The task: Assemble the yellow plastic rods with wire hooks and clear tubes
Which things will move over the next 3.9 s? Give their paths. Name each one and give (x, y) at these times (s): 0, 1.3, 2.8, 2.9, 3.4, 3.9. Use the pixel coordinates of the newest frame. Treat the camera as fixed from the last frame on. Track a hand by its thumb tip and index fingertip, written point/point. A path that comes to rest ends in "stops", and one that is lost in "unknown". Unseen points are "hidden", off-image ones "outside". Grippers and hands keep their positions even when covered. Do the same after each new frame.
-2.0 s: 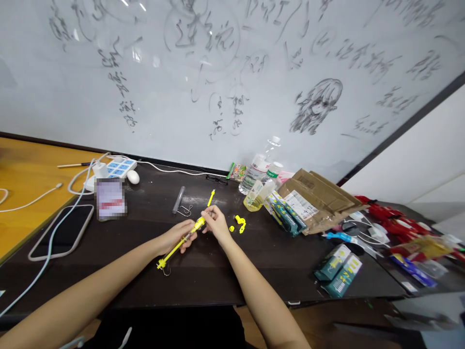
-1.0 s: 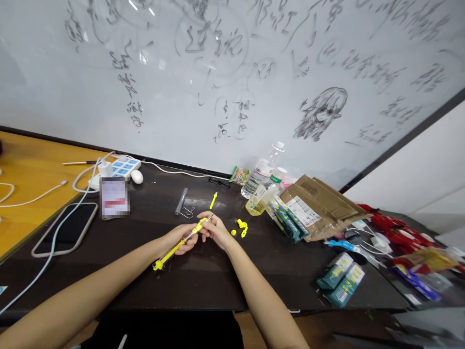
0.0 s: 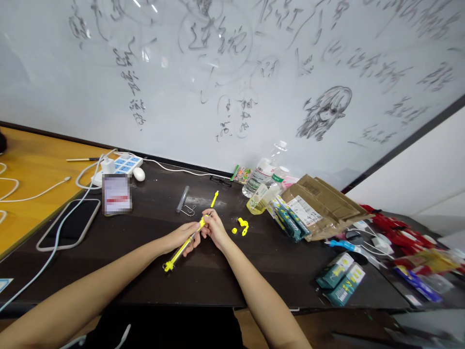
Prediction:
assembled yellow spring scale with clear tube and hook: (185, 245) (219, 221) (222, 220) (222, 220) (229, 223) (227, 229)
left hand: (203, 223)/(205, 234) (205, 239)/(208, 225) (204, 242)/(202, 240) (205, 241)/(201, 241) (208, 249)/(206, 244) (208, 253)/(206, 254)
right hand: (203, 218)/(204, 216) (232, 202)/(230, 211) (238, 202)/(234, 210) (238, 203)/(235, 209) (244, 204)/(240, 213) (243, 202)/(237, 213)

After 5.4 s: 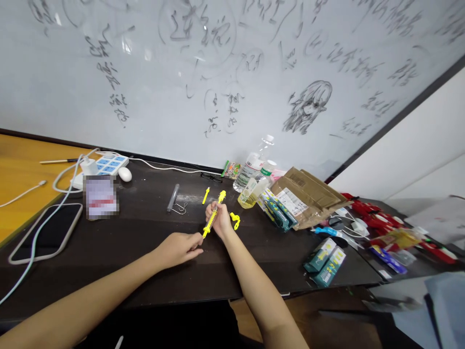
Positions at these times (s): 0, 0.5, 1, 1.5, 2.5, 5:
assembled yellow spring scale with clear tube and hook: (214, 215) (220, 219) (225, 214) (217, 216) (195, 221) (187, 221)
left hand: (201, 251)/(199, 249) (202, 263)/(198, 268) (201, 260)/(196, 266) (200, 261)/(200, 267) (197, 234)/(192, 227) (190, 223)/(187, 218)
right hand: (217, 204)/(216, 208) (223, 199)/(222, 207) (230, 196)/(226, 206) (222, 198)/(219, 207) (207, 203)/(199, 212) unknown

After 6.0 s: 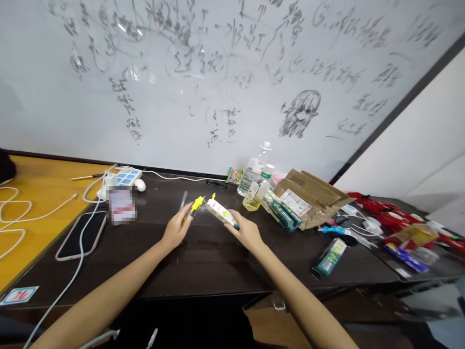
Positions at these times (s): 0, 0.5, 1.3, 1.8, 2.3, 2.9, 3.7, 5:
assembled yellow spring scale with clear tube and hook: (188, 214) (191, 216) (191, 218) (195, 222) (196, 226) (196, 234) (203, 236) hidden
teal and white carton: (225, 215) (220, 218) (220, 226) (228, 228) (238, 228) (238, 232) (233, 238) (206, 205)
left hand: (189, 218)/(191, 204) (192, 219)/(194, 206) (194, 220)/(196, 208) (197, 225)/(202, 213) (197, 227)/(206, 217) (197, 236)/(208, 228) (202, 239)/(206, 232) (202, 233)/(203, 211)
right hand: (227, 225)/(228, 212) (219, 223)/(221, 214) (219, 229)/(213, 211) (230, 231)/(224, 219) (243, 231)/(235, 221) (241, 234)/(233, 226) (234, 241)/(225, 230) (202, 210)/(210, 200)

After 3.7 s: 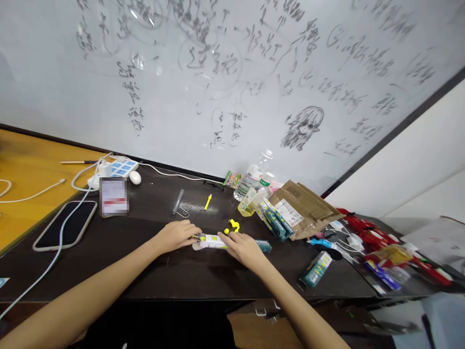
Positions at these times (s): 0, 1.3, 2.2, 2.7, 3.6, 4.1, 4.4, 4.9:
teal and white carton: (231, 243) (205, 208) (204, 215) stops
left hand: (197, 241)/(201, 234) (196, 234)/(200, 211) (198, 238)/(204, 219) (197, 240)/(203, 221) (195, 238)/(202, 220) (195, 238)/(200, 226) stops
right hand: (228, 246)/(220, 234) (200, 211)/(209, 201) (221, 202)/(216, 201) (213, 201)/(220, 188) (211, 193)/(211, 183) (216, 190)/(211, 189) (215, 192)/(209, 190) (217, 197)/(209, 192)

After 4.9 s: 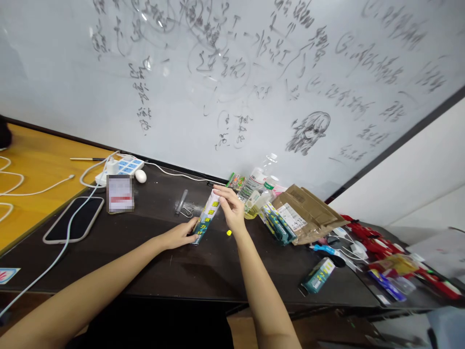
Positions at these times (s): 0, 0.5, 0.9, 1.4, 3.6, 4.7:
teal and white carton: (206, 217) (201, 209) (206, 214) (224, 202) (287, 222) (287, 222)
left hand: (198, 237)/(204, 224) (199, 232)/(203, 222) (200, 245)/(203, 214) (197, 238)/(201, 210) unknown
right hand: (222, 197)/(214, 192) (201, 214)/(200, 210) (209, 211)/(209, 216) (224, 213)/(221, 211) unknown

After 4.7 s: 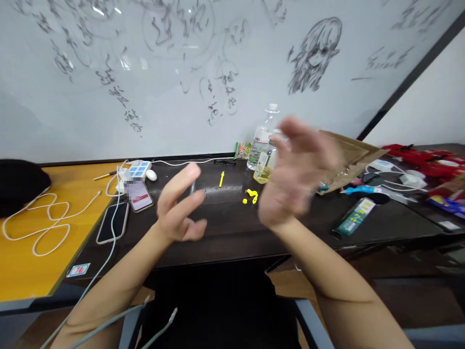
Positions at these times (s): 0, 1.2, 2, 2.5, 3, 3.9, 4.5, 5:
thin yellow plastic rod: (222, 179) (223, 183) (206, 198) (202, 198) (199, 196) (199, 198) stops
short yellow plastic plug: (250, 192) (250, 192) (250, 192) (250, 192) (249, 192) (248, 191) (231, 186) (233, 180)
yellow plastic ring piece: (255, 198) (255, 198) (255, 199) (255, 199) (255, 200) (254, 201) (242, 195) (243, 183)

